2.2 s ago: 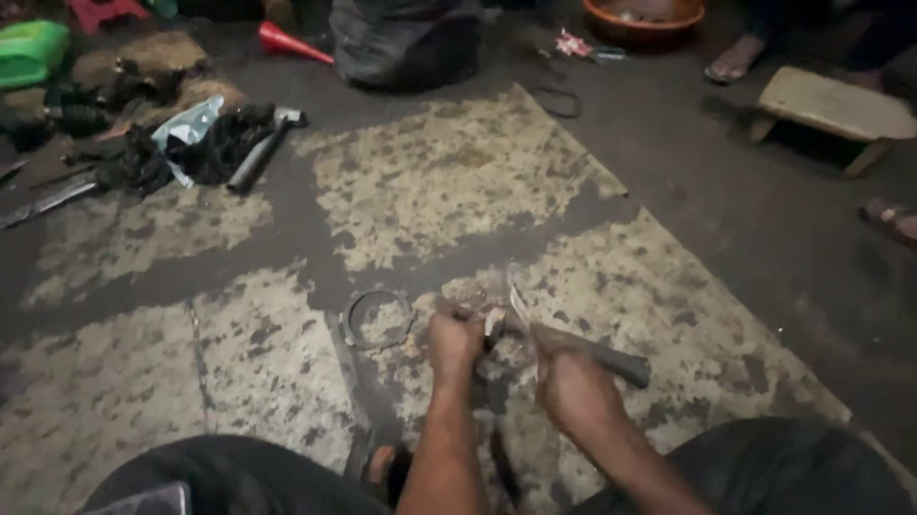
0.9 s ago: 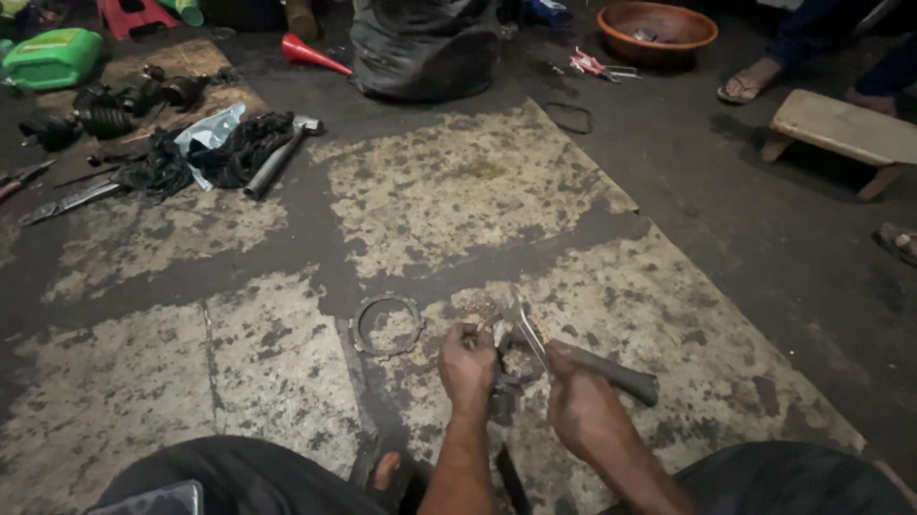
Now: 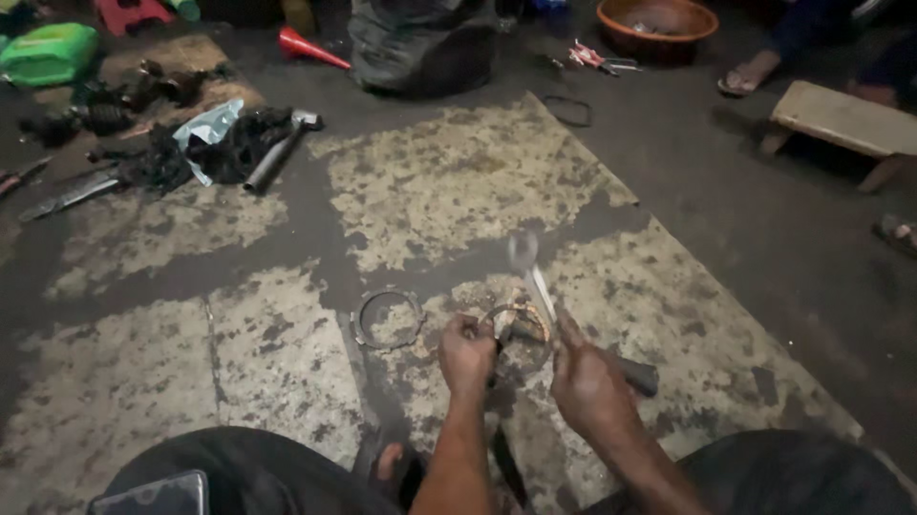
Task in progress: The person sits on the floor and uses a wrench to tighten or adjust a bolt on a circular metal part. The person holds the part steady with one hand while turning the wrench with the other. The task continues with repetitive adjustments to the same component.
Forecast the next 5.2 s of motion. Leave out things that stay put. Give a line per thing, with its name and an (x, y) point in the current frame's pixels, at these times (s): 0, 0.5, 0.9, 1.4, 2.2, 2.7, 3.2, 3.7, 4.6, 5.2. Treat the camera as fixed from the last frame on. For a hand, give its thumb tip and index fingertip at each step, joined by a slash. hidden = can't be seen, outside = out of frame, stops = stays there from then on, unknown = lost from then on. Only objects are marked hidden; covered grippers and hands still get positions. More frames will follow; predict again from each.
silver open-end wrench: (547, 305) (554, 284) (555, 289) (529, 342) (527, 346) (546, 316) (566, 293) (538, 342) (540, 306) (537, 340)
right hand: (564, 351)/(567, 315) (565, 352)/(570, 315) (566, 346)/(574, 294) (545, 371)/(534, 326) (545, 371)/(535, 324) (560, 352)/(560, 320) (574, 345)/(586, 302) (554, 378)/(546, 325) (561, 352)/(558, 309) (550, 370)/(537, 324)

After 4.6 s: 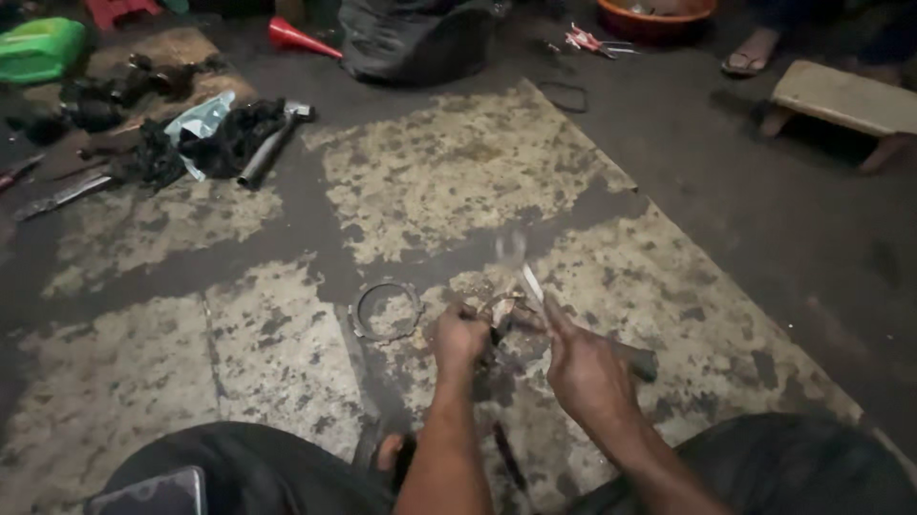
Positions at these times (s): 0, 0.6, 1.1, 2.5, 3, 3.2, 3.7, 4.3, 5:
silver open-end wrench: (537, 296) (535, 330) (540, 308) (540, 305) (553, 277) (531, 329) (541, 278) (521, 321) (532, 321)
left hand: (485, 317)/(472, 316) (489, 318)/(474, 318) (489, 321)/(476, 322) (497, 326)/(478, 310) (502, 328)/(488, 317) (507, 325)/(482, 315) (501, 319)/(478, 314) stops
right hand: (559, 342)/(556, 299) (548, 360)/(535, 314) (556, 340)/(546, 297) (561, 349)/(558, 309) (563, 337)/(568, 323) (551, 355)/(539, 323) (560, 339)/(559, 282) (541, 358)/(528, 311) (546, 352)/(540, 310)

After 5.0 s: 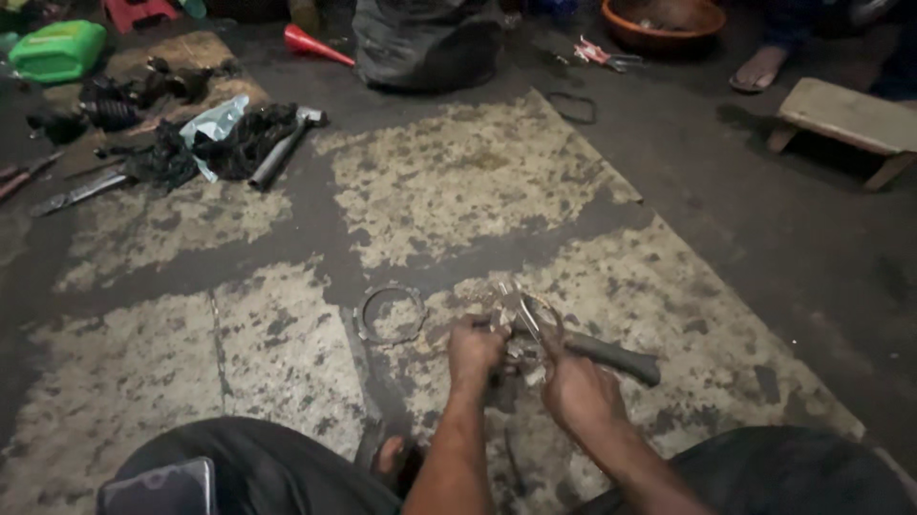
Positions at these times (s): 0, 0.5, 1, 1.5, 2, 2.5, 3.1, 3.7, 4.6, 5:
silver open-end wrench: (536, 333) (532, 329) (537, 332) (535, 333) (550, 307) (545, 310) (550, 299) (538, 330) (535, 308) (531, 344)
left hand: (509, 325)/(485, 318) (512, 339)/(484, 321) (507, 330)/(485, 320) (516, 339)/(482, 322) (516, 335)/(490, 322) (513, 344)/(492, 327) (514, 348)/(501, 329) (513, 331)/(483, 317) (504, 339)/(481, 324) (501, 337)/(470, 322)
right hand: (550, 365)/(544, 322) (550, 362)/(545, 321) (560, 360)/(548, 328) (556, 364)/(547, 331) (565, 347)/(564, 317) (564, 356)/(556, 315) (569, 351)/(565, 308) (567, 372)/(543, 322) (557, 354)/(561, 344) (556, 373)/(541, 342)

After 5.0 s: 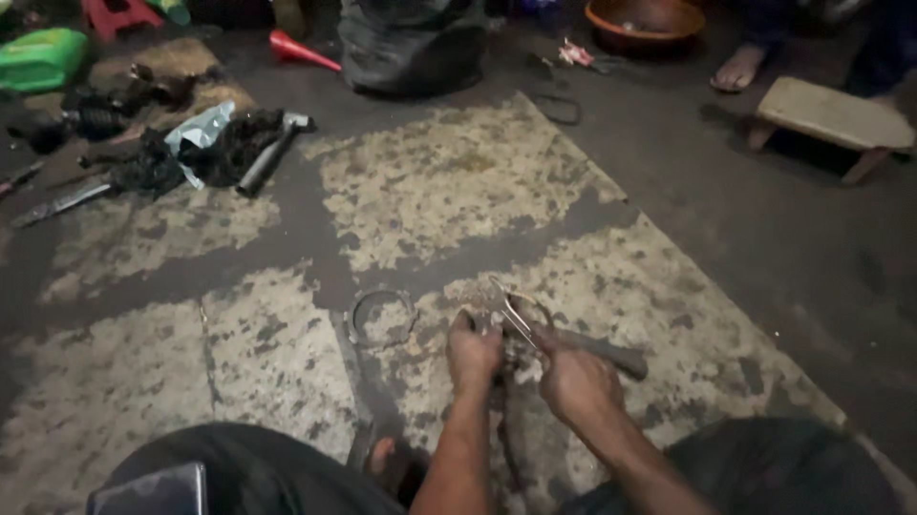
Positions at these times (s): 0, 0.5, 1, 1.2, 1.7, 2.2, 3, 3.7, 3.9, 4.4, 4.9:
silver open-end wrench: (524, 330) (548, 291) (547, 307) (559, 302) (592, 302) (557, 322) (550, 332) (531, 326) (544, 309) (539, 310) (560, 279)
copper-edged clutch plate ring: (519, 325) (521, 319) (518, 328) (522, 321) (495, 322) (502, 324) (513, 329) (516, 337) (520, 335) (515, 329) (519, 325)
left hand: (495, 324)/(464, 311) (497, 324)/(467, 300) (481, 310)/(453, 323) (492, 318)/(465, 333) (465, 314)/(461, 321) (473, 324)/(464, 329) (481, 314)/(472, 326) (487, 319)/(480, 333) (487, 322)/(480, 335) (478, 318)/(475, 328) (483, 319)/(481, 334)
right hand: (549, 359)/(535, 328) (557, 325)/(557, 298) (563, 334)/(562, 305) (566, 338)/(572, 306) (596, 332)/(604, 306) (572, 350)/(562, 316) (561, 360)/(555, 329) (545, 352)/(540, 363) (561, 339)/(557, 342) (561, 346)/(559, 343) (570, 317)/(555, 332)

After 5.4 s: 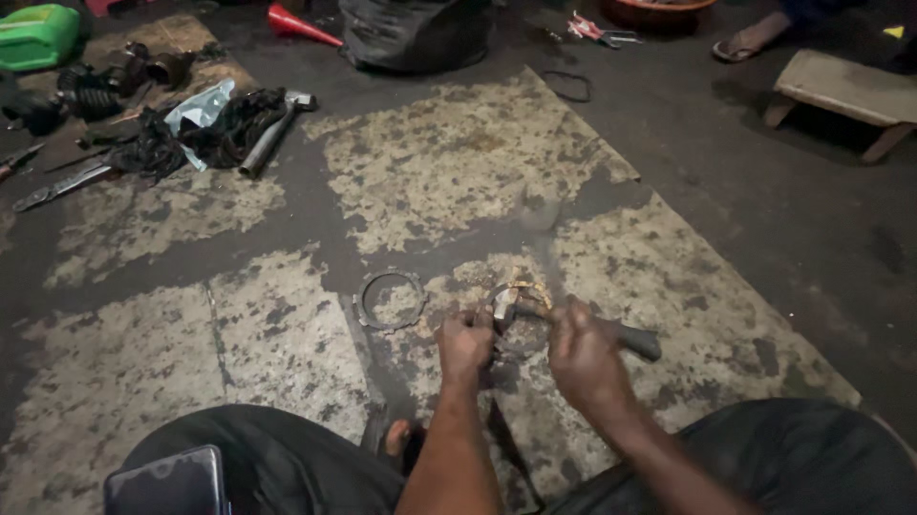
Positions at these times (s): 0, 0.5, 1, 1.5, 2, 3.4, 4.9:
silver open-end wrench: (552, 279) (534, 323) (546, 295) (567, 275) (539, 330) (568, 276) (600, 402)
copper-edged clutch plate ring: (519, 318) (518, 326) (519, 325) (522, 330) (525, 333) (522, 325) (485, 290)
left hand: (487, 308)/(479, 318) (484, 314)/(478, 321) (483, 314)/(455, 306) (485, 318)/(476, 326) (489, 321)/(482, 331) (485, 316)/(479, 328) (465, 297)/(455, 302)
right hand: (567, 326)/(559, 321) (551, 352)/(553, 353) (560, 324)/(567, 349) (571, 319)/(570, 329) (553, 357)/(554, 355) (572, 320)/(579, 318) (647, 469)/(628, 421)

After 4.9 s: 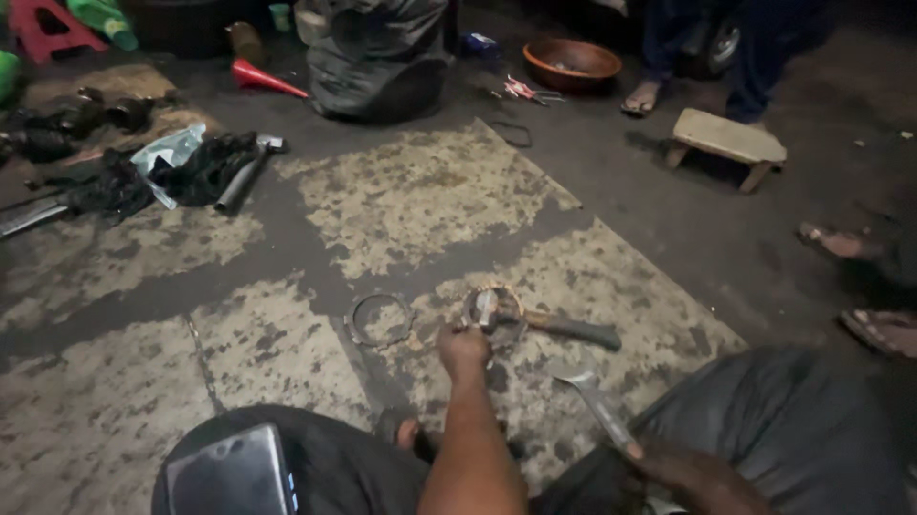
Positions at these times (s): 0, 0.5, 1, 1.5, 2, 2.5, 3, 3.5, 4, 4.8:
silver open-end wrench: (613, 426) (619, 336) (580, 311) (600, 318) (563, 343) (567, 341) (572, 357) (588, 336) (582, 347) (614, 293)
copper-edged clutch plate ring: (493, 316) (509, 328) (509, 328) (526, 343) (529, 347) (532, 352) (545, 370) (550, 358) stops
left hand: (474, 322)/(464, 327) (451, 300)/(444, 314) (465, 342)/(464, 351) (487, 338)/(480, 340) (493, 332)/(487, 325) (495, 334)/(490, 326) (503, 339)/(502, 340) (508, 338)/(505, 343) (528, 336)/(525, 333) (519, 339)/(524, 334)
right hand: (664, 496)/(642, 446) (620, 371)/(619, 363) (588, 341)/(578, 344) (600, 344)/(595, 343) (582, 373)/(578, 351) (581, 373)/(581, 365) (584, 387)/(577, 362) (594, 368)/(590, 378) (602, 377)/(600, 386) (619, 344)/(607, 356)

